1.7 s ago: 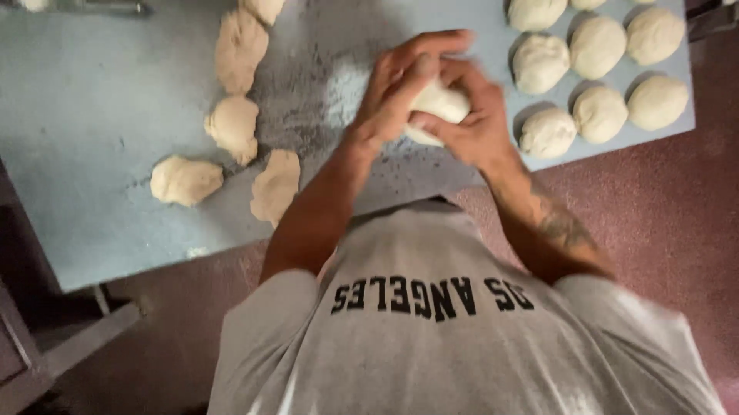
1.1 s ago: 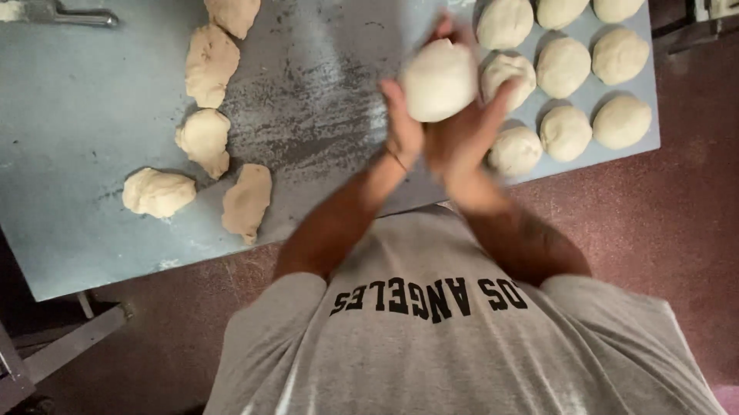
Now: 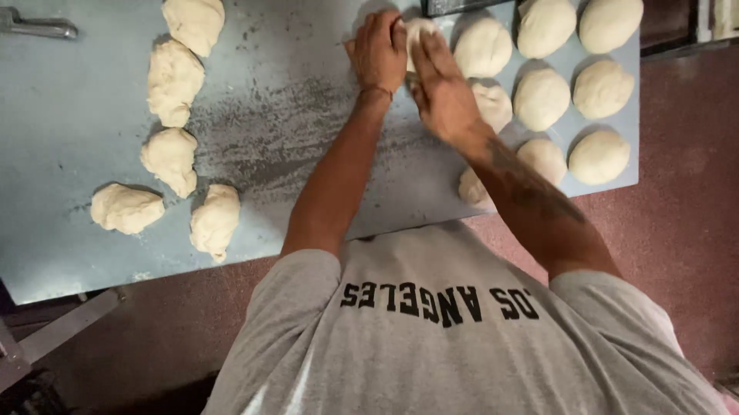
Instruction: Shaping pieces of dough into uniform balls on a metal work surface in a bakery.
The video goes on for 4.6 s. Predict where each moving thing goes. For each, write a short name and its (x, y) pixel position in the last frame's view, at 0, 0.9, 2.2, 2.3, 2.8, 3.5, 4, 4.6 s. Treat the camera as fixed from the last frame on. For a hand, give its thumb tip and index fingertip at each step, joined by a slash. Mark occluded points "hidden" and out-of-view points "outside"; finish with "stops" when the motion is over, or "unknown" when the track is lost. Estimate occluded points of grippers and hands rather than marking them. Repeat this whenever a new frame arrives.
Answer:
dough piece: (418, 41) (404, 57) (374, 90) stops
dough piece: hidden hidden (309, 177) (267, 200) (335, 181) (342, 139) (319, 165) (330, 138)
right hand: (416, 74)/(418, 32) (396, 68)/(414, 14) (329, 143)/(336, 124) (308, 165)/(321, 127) (397, 102)/(365, 106) (374, 112)/(376, 81) (395, 176)/(358, 118) (383, 130)/(362, 105)

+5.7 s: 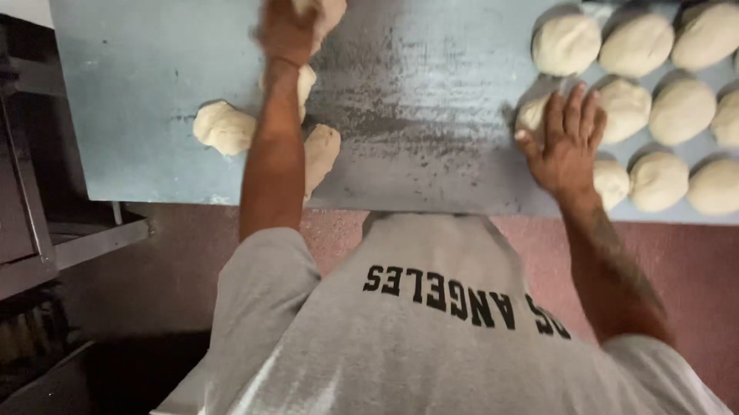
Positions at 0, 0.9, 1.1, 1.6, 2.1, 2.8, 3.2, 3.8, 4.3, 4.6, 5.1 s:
dough piece: (538, 120) (554, 118) stops
dough piece: (309, 21) (487, 143) (481, 105) (503, 141) (514, 83) (510, 97) (494, 126) (486, 196) (536, 188) (531, 192) (535, 184)
dough piece: (320, 156) (320, 156) (320, 156) (320, 156) (320, 156) (320, 156) (320, 156) (320, 156) (320, 156) (320, 156) (334, 143)
left hand: outside (487, 118)/(502, 59) (470, 71)/(481, 60) (489, 108)/(532, 52) (494, 55)/(495, 20) (454, 92)/(512, 44) (473, 123)/(501, 78) (494, 160)/(492, 161) (545, 179)/(559, 160) (534, 189)/(550, 155) (345, 146)/(328, 142)
right hand: (526, 128)/(568, 83) (522, 78)/(502, 91) (514, 101)/(500, 97) (557, 106)/(530, 119) (506, 108)/(525, 69) (633, 100)/(563, 41) (553, 83)/(502, 86) (532, 185)/(513, 169) (560, 210)/(561, 203) (578, 221)/(588, 195) (444, 152)/(439, 133)

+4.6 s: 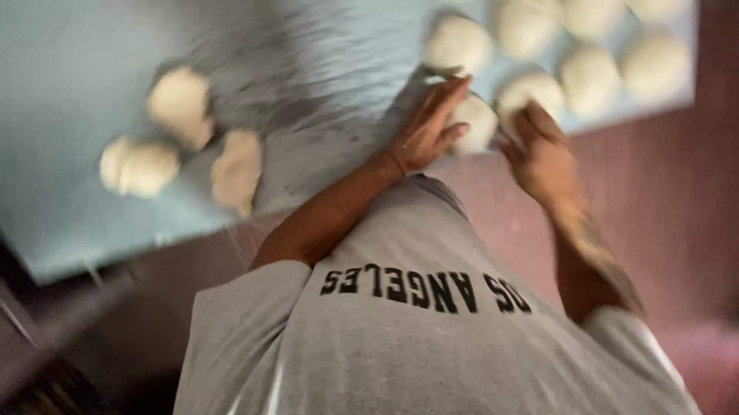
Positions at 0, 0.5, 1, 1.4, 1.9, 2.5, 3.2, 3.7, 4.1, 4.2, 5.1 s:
dough piece: (237, 171) (261, 146) (313, 143) (346, 105) (368, 46) (391, 22) (374, 19) outside outside stops
dough piece: outside outside outside outside outside outside outside outside outside (276, 17) (367, 90)
left hand: (466, 125)/(471, 85) (272, 146)/(255, 147) (283, 124)/(301, 94) (291, 64)/(336, 54) (320, 23)/(326, 5) (325, 34)/outside outside outside outside (270, 11)/outside (354, 63)/(357, 60)
right hand: (519, 140)/(520, 112) (368, 119)/(354, 102) (341, 68)/(324, 79) (374, 58)/(369, 83) (386, 58)/(374, 46) (478, 56)/outside (394, 51)/outside (357, 13)/outside (437, 73)/(428, 70) (410, 98)/(414, 72) (420, 85)/(392, 72)

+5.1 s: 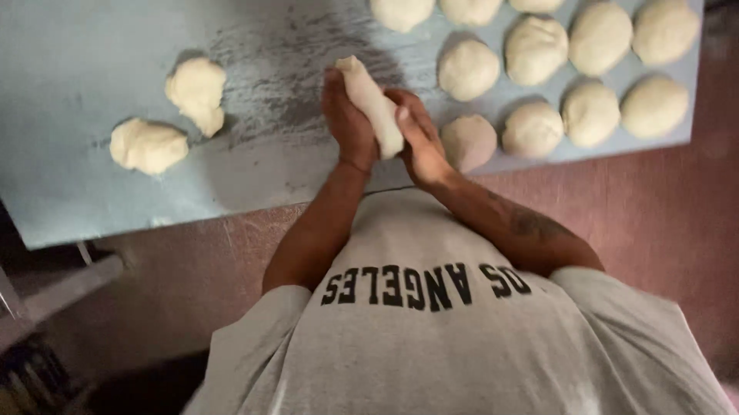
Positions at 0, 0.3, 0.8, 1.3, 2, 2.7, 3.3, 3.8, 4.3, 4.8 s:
dough piece: (371, 106) (415, 127) (376, 101) (367, 110) (315, 117) (290, 147) (399, 91) (406, 72) (379, 87) (379, 87)
dough piece: (196, 93) (196, 93) (196, 93) (196, 93) (196, 93) (196, 93) (196, 93) (194, 102) (314, 107) (284, 119)
left hand: (360, 78)/(364, 77) (383, 84)/(412, 57) (346, 98)/(359, 78) (318, 98)/(375, 68) (266, 101)/(311, 45) (262, 135)/(292, 80) (390, 58)/(408, 48) (220, 67)/(208, 51) (279, 107)/(290, 98) (207, 82)/(279, 89)
right hand: (421, 106)/(397, 93) (414, 107)/(413, 113) (435, 69)/(395, 63) (394, 67)/(385, 58) (354, 152)/(350, 73) (353, 151)/(332, 115) (437, 84)/(439, 62) (409, 99)/(416, 55) (312, 85)/(313, 91) (318, 123)/(290, 96)

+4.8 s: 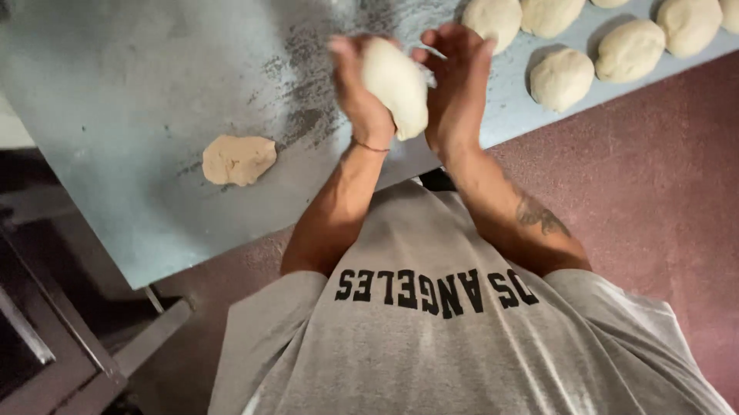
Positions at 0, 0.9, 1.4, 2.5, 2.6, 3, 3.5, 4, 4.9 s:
dough piece: (395, 85) (392, 60) (427, 115) (464, 62) (438, 62) (418, 79) (441, 121) (499, 103) (415, 118)
left hand: (340, 51)/(400, 48) (358, 40)/outside (378, 73)/(432, 40) (393, 118)/(434, 7) (373, 89)/(408, 3) (361, 101)/(409, 13) (410, 74)/(443, 69) (492, 82)/(500, 74) (230, 149)/(208, 143)
right hand: (479, 53)/(427, 43) (435, 77)/(416, 27) (470, 33)/(453, 55) (552, 16)/outside (525, 46)/(445, 16) (485, 68)/(431, 35) (436, 126)/(463, 88) (491, 117)/(524, 77) (402, 130)/(399, 115)

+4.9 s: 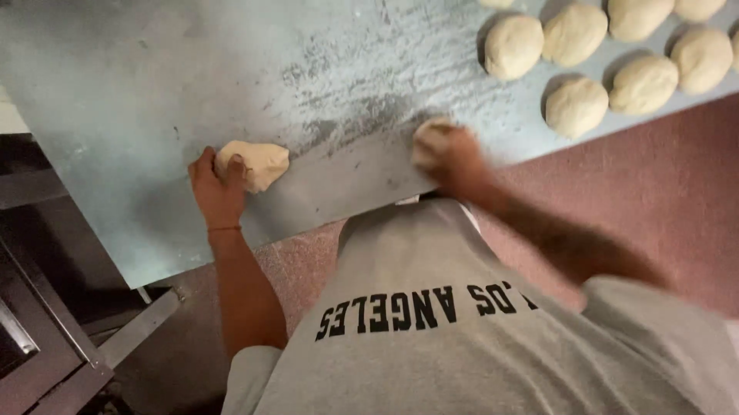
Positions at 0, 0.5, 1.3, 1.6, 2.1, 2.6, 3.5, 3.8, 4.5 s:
dough piece: (431, 145) (439, 144) (517, 145) stops
dough piece: (253, 164) (271, 173) (465, 162) (563, 183) (628, 171) (703, 110) (730, 104) outside (719, 111)
left hand: (242, 161)/(218, 153) (278, 180)/(246, 164) (442, 140)/(457, 132) (543, 154)/(573, 126) (646, 87)/(691, 64) outside/(710, 89) (710, 75)/(713, 42) (698, 98)/outside outside
right hand: (417, 155)/(415, 140) (427, 173)/(439, 134) (495, 131)/(482, 128) (639, 109)/(591, 109) (645, 139)/(643, 131) outside/(735, 45) outside unknown

